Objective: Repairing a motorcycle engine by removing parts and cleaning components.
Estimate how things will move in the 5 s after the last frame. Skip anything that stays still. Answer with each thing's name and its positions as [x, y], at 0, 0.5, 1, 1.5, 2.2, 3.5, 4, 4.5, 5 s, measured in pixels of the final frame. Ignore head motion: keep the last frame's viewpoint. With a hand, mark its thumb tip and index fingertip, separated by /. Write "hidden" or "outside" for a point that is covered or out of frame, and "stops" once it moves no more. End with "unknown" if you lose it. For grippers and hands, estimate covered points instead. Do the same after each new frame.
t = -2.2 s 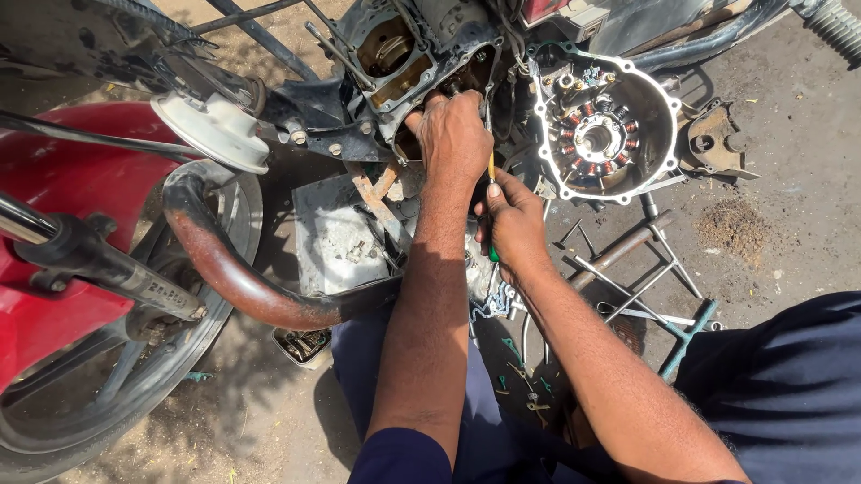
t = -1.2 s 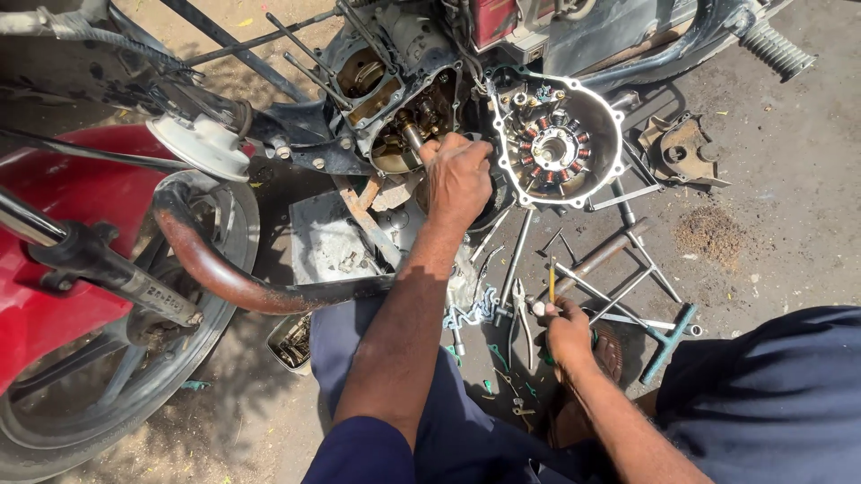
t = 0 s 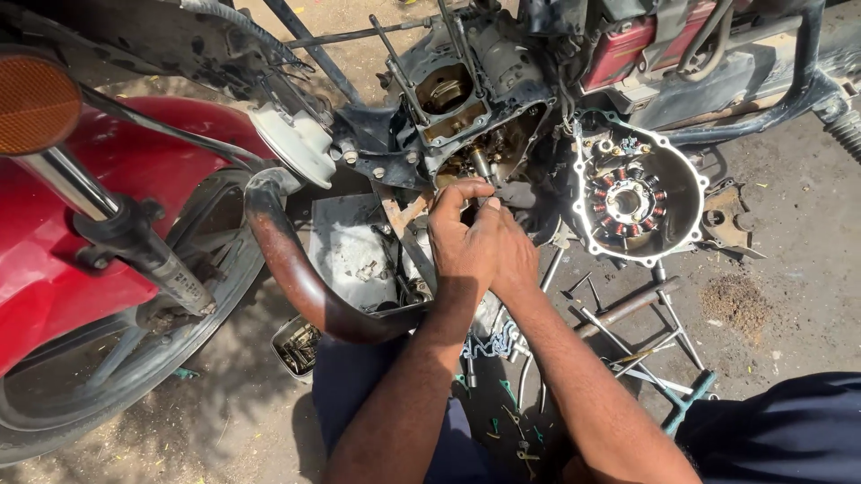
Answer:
grey cleaning rag: [511, 196] [509, 199] [451, 204] hidden hidden [485, 231] [473, 196] stops
left hand: [492, 203]/[489, 195] [456, 205]/[446, 190] [459, 208]/[449, 191] [522, 172]/[519, 172] [432, 210]/[408, 192] [469, 218]/[470, 208] [465, 203]/[457, 209] [455, 199]/[433, 193] [454, 202]/[435, 195]
right hand: [472, 235]/[489, 209] [473, 254]/[485, 214] [449, 224]/[454, 177] [377, 247]/[371, 229] [463, 198]/[472, 174] [491, 235]/[491, 238] [477, 193]/[474, 177] [465, 196]/[466, 164] [473, 207]/[476, 178]

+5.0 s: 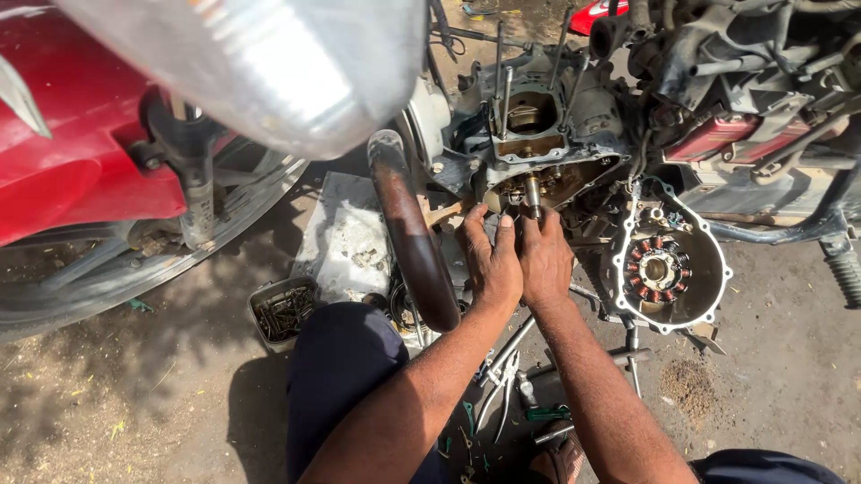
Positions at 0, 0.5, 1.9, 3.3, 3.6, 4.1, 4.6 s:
grey cleaning rag: [517, 223] [516, 222] [503, 232] [498, 207] [541, 225] [567, 196] [623, 204]
left hand: [507, 220]/[487, 206] [508, 221]/[490, 203] [508, 223]/[493, 200] [530, 230]/[508, 205] [539, 227]/[519, 198] [546, 238]/[526, 210] [625, 214]/[613, 180]
right hand: [515, 231]/[527, 206] [522, 228]/[529, 217] [519, 225]/[531, 216] [487, 229]/[501, 229] [517, 243]/[516, 235] [554, 205]/[564, 189] [569, 390]/[565, 378]

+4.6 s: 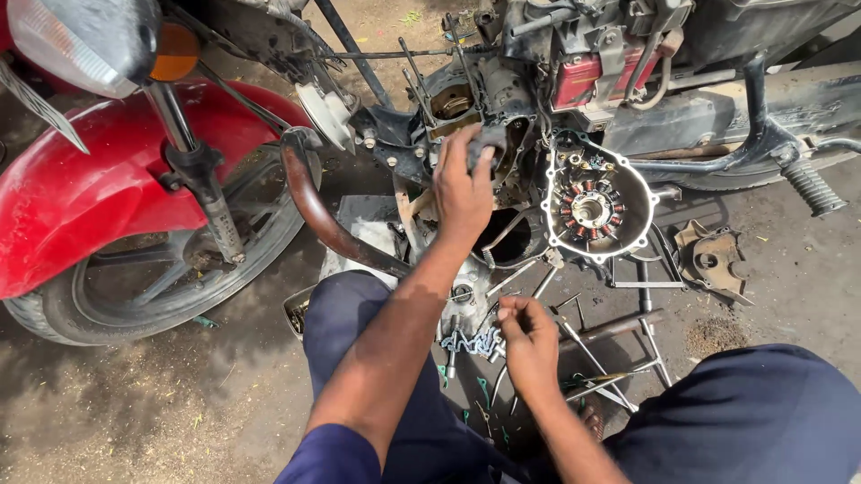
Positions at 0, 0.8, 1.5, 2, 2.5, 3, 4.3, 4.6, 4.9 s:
grey cleaning rag: [486, 144] [491, 147] [504, 304] [500, 320] [526, 276] hidden hidden [425, 235] [392, 127]
T-handle socket wrench: [646, 366] [646, 366] [646, 366] [646, 366] [646, 366] [653, 350] [495, 329] [571, 295] [556, 194]
left hand: [488, 150]/[472, 127] [463, 152]/[464, 134] [531, 129]/[528, 110] [527, 166]/[525, 164] [532, 283]/[525, 279] [541, 301]/[528, 298] [461, 229]/[463, 251] [451, 214]/[434, 214] [400, 118]/[385, 111]
right hand: [503, 313]/[501, 305] [481, 335]/[476, 331] [517, 296]/[507, 283] [503, 323]/[494, 315] [610, 330]/[611, 336] [647, 356]/[663, 371] [494, 370]/[475, 383] [555, 353]/[536, 368] [532, 245]/[512, 265]

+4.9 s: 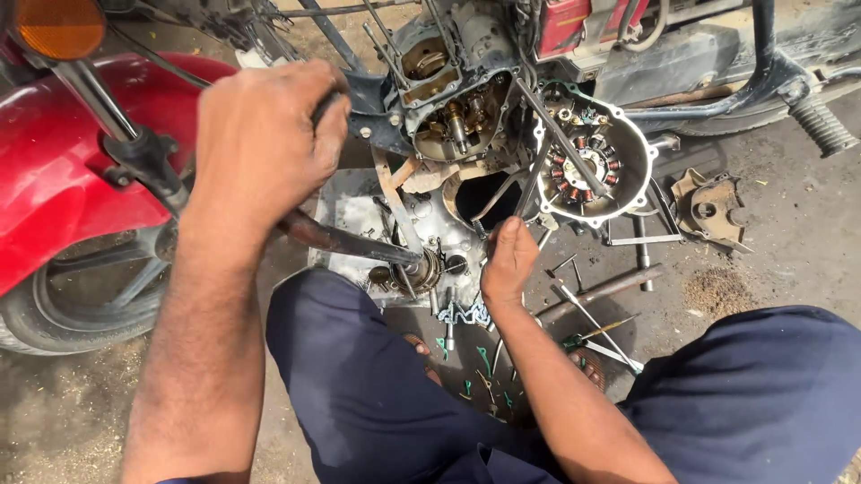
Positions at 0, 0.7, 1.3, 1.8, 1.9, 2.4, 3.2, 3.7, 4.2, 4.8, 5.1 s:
grey cleaning rag: [330, 102] [320, 102] [314, 103] [314, 103] [313, 108] [315, 105] [315, 104] [317, 101] [308, 103] stops
T-handle socket wrench: [538, 164] [526, 147] [517, 153] [511, 150] [502, 148] [531, 155] [535, 147] [541, 149] [457, 185] [461, 179] [449, 178]
right hand: [516, 221]/[496, 243] [498, 208]/[481, 228] [490, 209]/[478, 233] [490, 210]/[480, 233] [487, 207]/[479, 234] [499, 206]/[483, 228] [503, 204]/[480, 225] [504, 206]/[480, 227] [461, 235]/[460, 252] [461, 229]/[459, 246] [458, 226]/[460, 249]

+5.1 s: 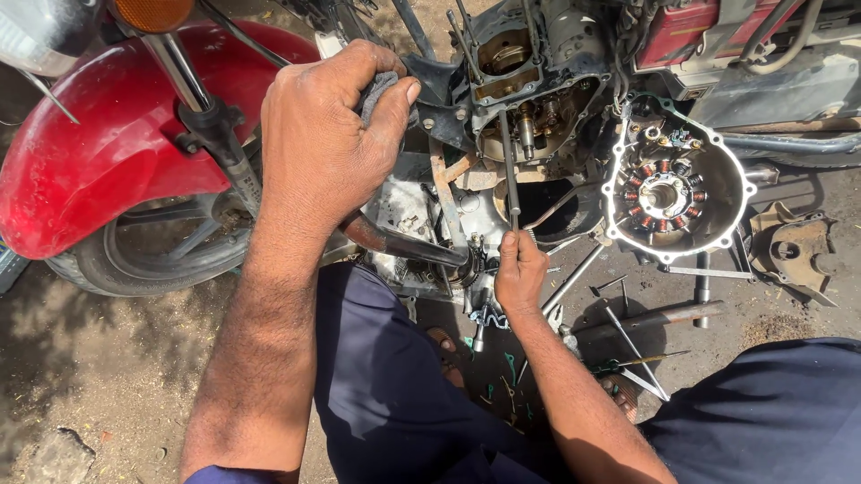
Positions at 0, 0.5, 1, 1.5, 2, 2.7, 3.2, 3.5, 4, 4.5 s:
T-handle socket wrench: [511, 181] [521, 180] [562, 170] [598, 167] [607, 164] [603, 164] [581, 154] [598, 158] [627, 157] [620, 148]
right hand: [510, 231]/[508, 254] [510, 233]/[508, 254] [527, 227]/[513, 248] [548, 226]/[522, 239] [551, 220]/[527, 233] [549, 221]/[524, 234] [547, 219]/[522, 235] [546, 217]/[524, 234] [559, 214]/[534, 228] [562, 213]/[534, 229]

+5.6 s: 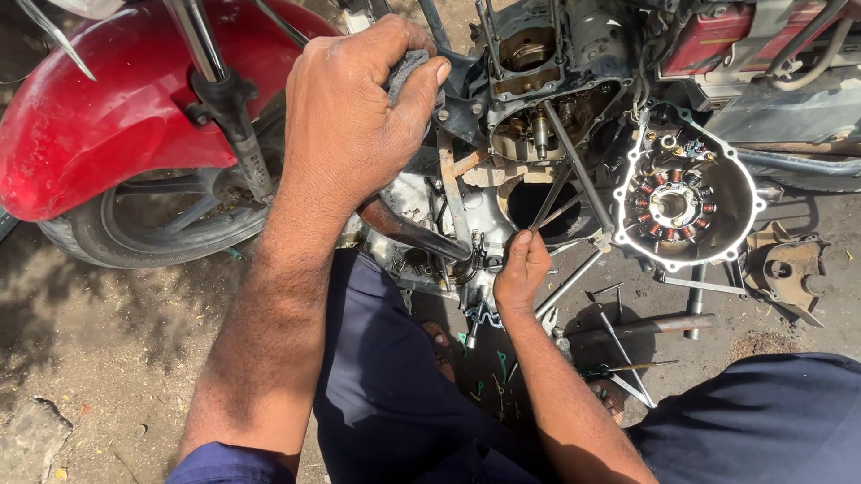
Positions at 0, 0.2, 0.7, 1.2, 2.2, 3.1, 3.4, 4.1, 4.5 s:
grey cleaning rag: [409, 75] [408, 76] [407, 73] [406, 73] [409, 75] [402, 61] [305, 145] [475, 148] [485, 135]
T-handle socket wrench: [564, 175] [557, 177] [553, 175] [541, 170] [504, 198] [505, 194] [481, 216] [571, 366] [555, 382]
left hand: [440, 66]/[426, 55] [438, 66]/[427, 55] [439, 64]/[425, 52] [438, 65]/[424, 58] [442, 66]/[427, 55] [439, 52]/[425, 50] [269, 114]/[311, 132] [480, 158]/[468, 145] [495, 140]/[481, 133]
right hand: [526, 233]/[511, 251] [522, 230]/[512, 251] [525, 232]/[514, 248] [521, 228]/[513, 251] [502, 234]/[503, 256] [504, 234]/[502, 253] [511, 249]/[518, 270] [609, 383]/[620, 375] [597, 363]/[601, 360]

